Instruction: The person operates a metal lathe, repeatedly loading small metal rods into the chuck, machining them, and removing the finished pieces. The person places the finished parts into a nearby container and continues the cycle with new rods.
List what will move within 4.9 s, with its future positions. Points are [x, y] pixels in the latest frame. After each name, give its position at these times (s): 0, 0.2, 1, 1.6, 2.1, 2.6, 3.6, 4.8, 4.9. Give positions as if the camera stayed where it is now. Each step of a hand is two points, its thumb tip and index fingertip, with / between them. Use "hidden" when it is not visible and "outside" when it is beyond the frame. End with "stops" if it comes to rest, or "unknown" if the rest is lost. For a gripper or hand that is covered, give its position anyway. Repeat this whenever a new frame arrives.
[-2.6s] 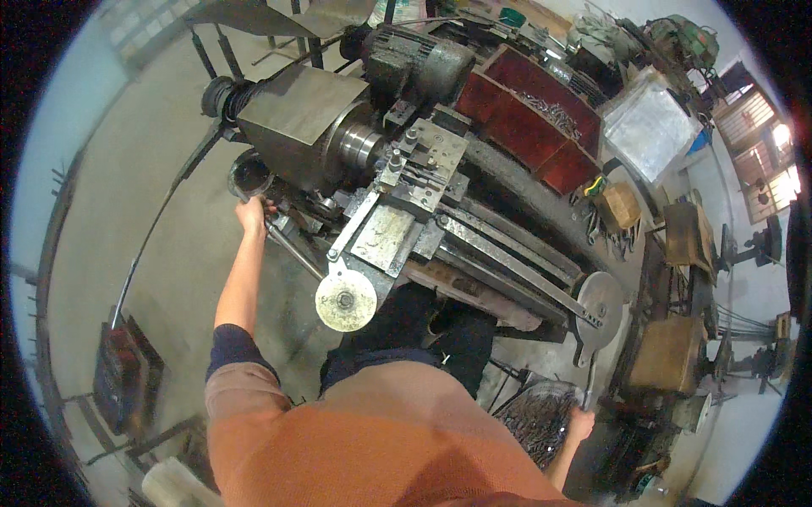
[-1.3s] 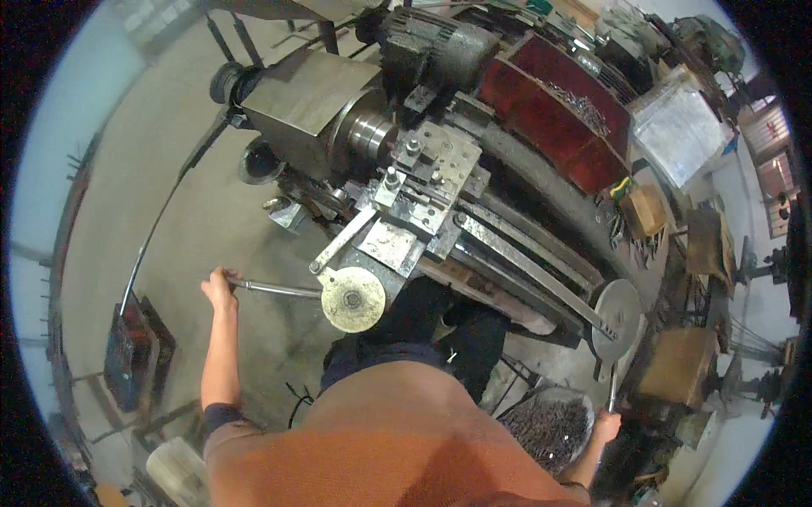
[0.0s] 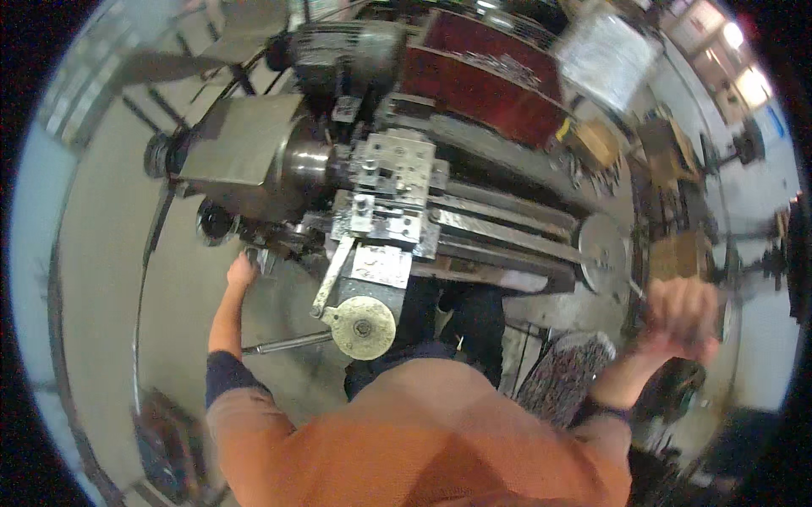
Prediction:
long steel chuck clamping lever: [146, 260] [146, 260] [146, 260] [154, 276] [167, 326] [167, 326] [174, 311] [139, 290] [139, 290]
small metal rod: hidden hidden hidden hidden hidden [365, 207] [343, 168] hidden hidden
left hand: [248, 268]/[241, 261] [250, 268]/[243, 263] [203, 272]/[203, 263] [141, 332]/[151, 344] [197, 294]/[196, 292] [360, 211]/[372, 216] [184, 332]/[178, 337] [176, 256]/[168, 247] [227, 256]/[218, 247]
right hand: [706, 347]/[689, 335] [706, 485]/[703, 465] [640, 408]/[619, 388] [342, 172]/[347, 161] [375, 212]/[342, 194] [394, 251]/[371, 230] [354, 169]/[344, 161] [400, 159]/[386, 142] [457, 171]/[440, 150]

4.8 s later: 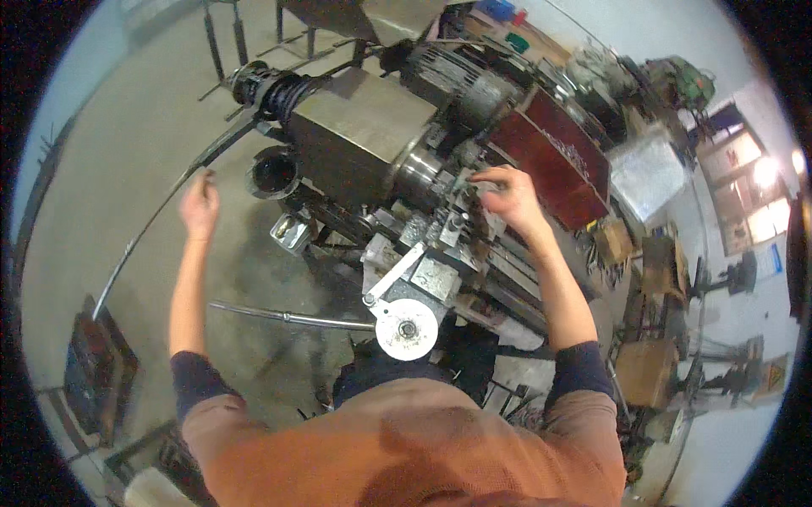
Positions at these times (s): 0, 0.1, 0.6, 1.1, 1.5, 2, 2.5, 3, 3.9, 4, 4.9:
steel cross-slide lever on brass disc: [288, 317] [288, 317] [288, 317] [288, 317] [295, 318] [292, 322] [297, 313] [300, 312] [332, 271] [333, 271] [323, 257]
steel carriage feed lever on grey disc: [618, 384] [618, 384] [618, 384] [624, 391] [610, 373] [590, 389] [584, 390] [588, 392] [585, 387] [593, 384] [615, 393]
lathe carriage with tool posts: [462, 228] [462, 228] [462, 228] [462, 228] [473, 226] [477, 226] [479, 227] [482, 228] [483, 212] stops
left hand: [217, 194]/[213, 180] [262, 219]/[255, 206] [278, 230]/[281, 220] [254, 231]/[255, 223] [219, 281]/[214, 274] [207, 294]/[208, 288] [211, 277]/[213, 269] [224, 278]/[227, 278] [281, 206]/[281, 210] [281, 206]/[282, 210] [284, 227]/[270, 221]
right hand: [488, 199]/[481, 181] [526, 225]/[519, 204] [606, 343]/[604, 332] [608, 359]/[611, 351] [605, 379]/[610, 377] [581, 407]/[584, 409] [573, 407]/[577, 407] [581, 403]/[587, 402] [577, 404]/[582, 410] [584, 400]/[590, 404] [553, 400]/[563, 394]

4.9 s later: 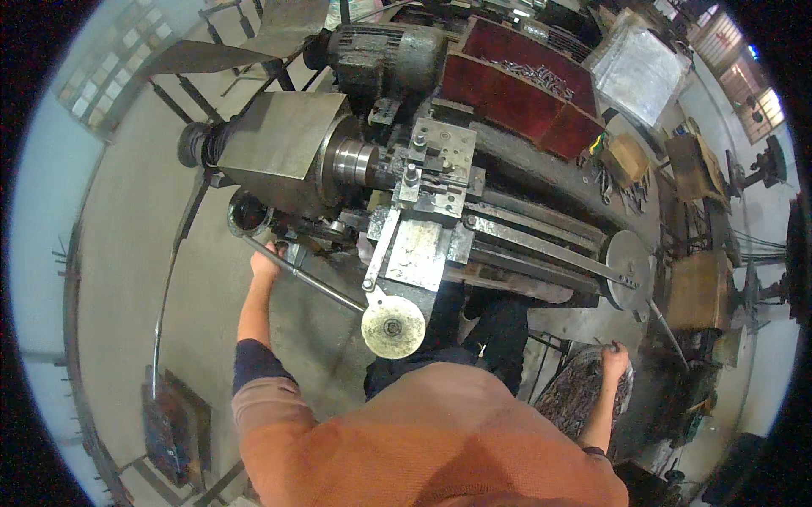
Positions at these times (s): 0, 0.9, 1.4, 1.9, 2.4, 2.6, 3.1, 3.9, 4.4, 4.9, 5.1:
long steel chuck clamping lever: [174, 260] [166, 276] [201, 296] [204, 281] stops
small metal rod: hidden hidden hidden [502, 279] [508, 266] [507, 258] hidden hidden hidden hidden hidden
small metal rod: hidden hidden hidden hidden hidden hidden hidden hidden [616, 353] [518, 274] [437, 262]
left hand: [283, 252]/[270, 251] [159, 273]/[153, 270] [216, 318]/[205, 328] [493, 290]/[505, 270] [500, 274]/[507, 261] [498, 267]/[504, 257] [352, 247]/[353, 242] [299, 243]/[290, 236] [304, 241]/[300, 235] [474, 268]/[468, 255] [443, 278]/[426, 278]
right hand: [607, 350]/[618, 341] [396, 179]/[393, 167] [395, 181]/[389, 167] [517, 332]/[498, 293] [521, 310]/[507, 282] [524, 301]/[509, 276] [570, 138]/[571, 100] [604, 364]/[611, 357] [609, 357]/[616, 348] [524, 317]/[522, 284] [470, 300]/[444, 282]

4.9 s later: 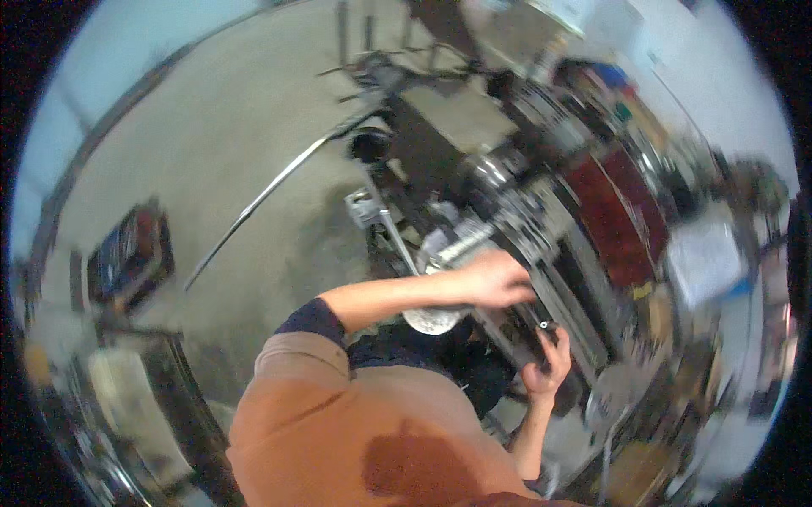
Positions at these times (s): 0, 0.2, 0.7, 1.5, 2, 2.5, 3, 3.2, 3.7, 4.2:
long steel chuck clamping lever: [273, 185] [273, 185] [273, 185] [286, 171] [262, 127] [280, 129] stops
steel carriage feed lever on grey disc: [606, 459] [606, 459] [606, 459] [606, 459] [606, 459] [606, 459] [606, 459] [607, 457] [577, 459] [575, 457]
small metal rod: [544, 326] [504, 275] [500, 236] [494, 190] [503, 194] hidden hidden hidden hidden hidden
left hand: [525, 297]/[523, 287] [502, 287]/[485, 283] [477, 259]/[462, 265] [265, 196]/[261, 181] [231, 143]/[233, 140] [317, 166]/[313, 160] [337, 189]/[335, 183] [346, 174]/[341, 171] [367, 174]/[366, 174] [368, 171]/[366, 172]
right hand: [528, 361]/[542, 335] [503, 320]/[500, 292] [484, 296]/[472, 272] [501, 199]/[502, 193] [506, 201]/[507, 194] [523, 224]/[525, 201] [609, 410]/[619, 401] [597, 467]/[604, 464] [561, 474]/[564, 480] [559, 472]/[561, 479]

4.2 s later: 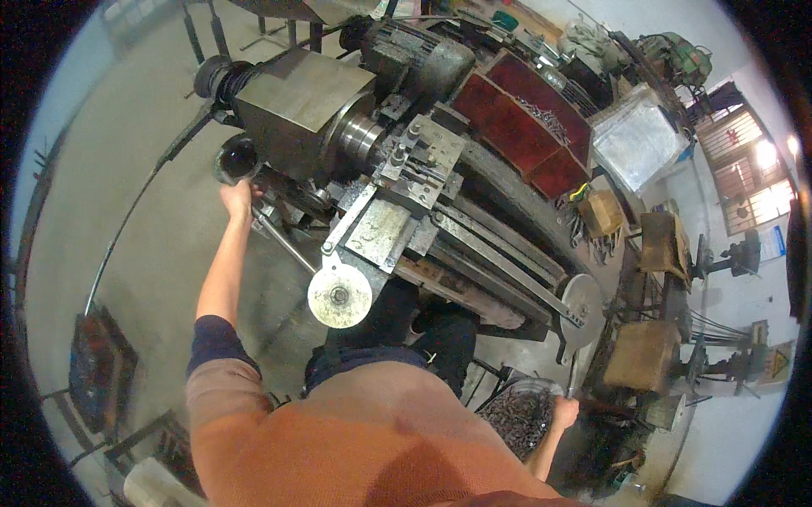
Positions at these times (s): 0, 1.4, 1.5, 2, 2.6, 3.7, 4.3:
steel cross-slide lever on brass disc: [280, 237] [246, 284] stops
long steel chuck clamping lever: [146, 185] [146, 185] [146, 185] [146, 185] [146, 185] [135, 195] [145, 202]
steel carriage feed lever on grey disc: [572, 379] [577, 378] [586, 373] [610, 380] [608, 373] hidden [606, 378]
lathe carriage with tool posts: [420, 165] [413, 181] [414, 178] [403, 182] stops
left hand: [246, 180]/[245, 181] [191, 265]/[195, 265] [188, 267]/[192, 270] [232, 218]/[225, 205] [246, 218]/[242, 214] [122, 222]/[112, 223] [131, 239]/[121, 244]
right hand: [562, 399]/[567, 403] [567, 394]/[572, 403] [578, 387]/[586, 393] [584, 375]/[602, 368] [586, 353]/[594, 345] [381, 139]/[388, 135] [372, 142]/[376, 138]

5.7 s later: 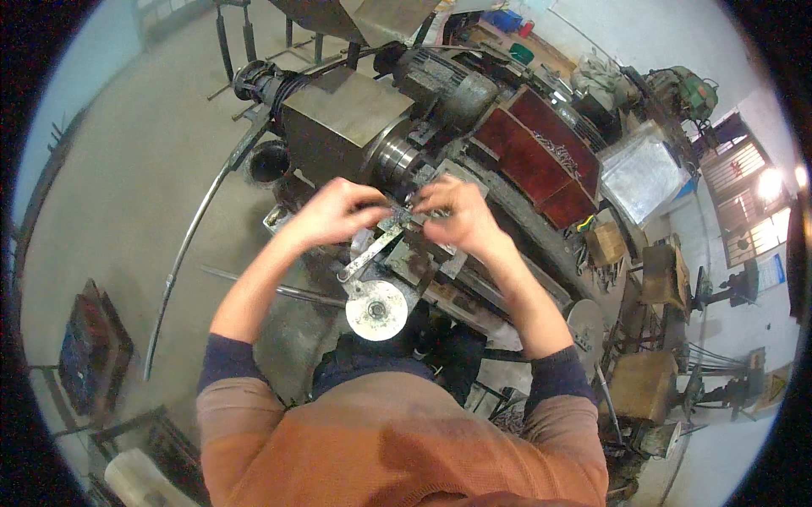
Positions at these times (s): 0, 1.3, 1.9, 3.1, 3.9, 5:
steel cross-slide lever on brass disc: [282, 289] [282, 289] [282, 289] [269, 290] [301, 252] [285, 246]
long steel chuck clamping lever: [200, 213] [171, 167] [171, 182] stops
steel carriage feed lever on grey disc: [608, 399] [608, 399] [608, 399] [574, 400] [579, 400] [600, 406]
small metal rod: [403, 207] [418, 172] hidden hidden hidden hidden
left hand: [382, 210]/[380, 204] [149, 181]/[150, 175] [263, 213]/[269, 204] [202, 251]/[203, 244] [275, 199]/[278, 201] [257, 213]/[249, 206]
right hand: [434, 221]/[421, 208] [424, 175]/[423, 171] [575, 296]/[574, 282] [561, 419]/[566, 418] [574, 413]/[579, 419] [550, 402]/[569, 398]

